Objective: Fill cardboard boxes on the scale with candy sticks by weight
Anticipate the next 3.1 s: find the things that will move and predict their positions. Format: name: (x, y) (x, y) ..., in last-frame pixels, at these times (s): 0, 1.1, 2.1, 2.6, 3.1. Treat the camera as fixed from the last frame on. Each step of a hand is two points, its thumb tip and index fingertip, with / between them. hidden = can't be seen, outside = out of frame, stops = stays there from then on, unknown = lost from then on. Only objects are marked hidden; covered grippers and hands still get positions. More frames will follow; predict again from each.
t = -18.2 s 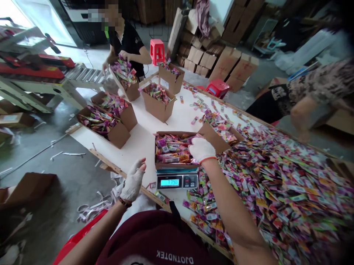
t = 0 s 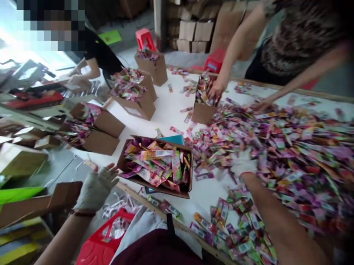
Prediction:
left hand: (98, 167)/(113, 165) (115, 166)/(119, 147) (103, 171)/(114, 163) (100, 172)/(111, 165) (103, 169)/(116, 161)
right hand: (229, 164)/(226, 158) (152, 163)/(148, 153) (272, 194)/(272, 189) unknown

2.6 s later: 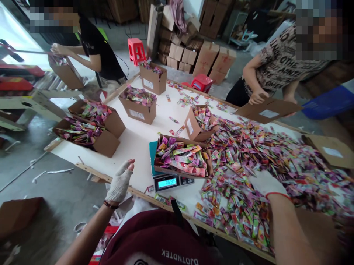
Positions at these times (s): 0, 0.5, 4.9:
left hand: (134, 165)/(134, 160) (142, 160)/(142, 156) (137, 150)/(144, 152)

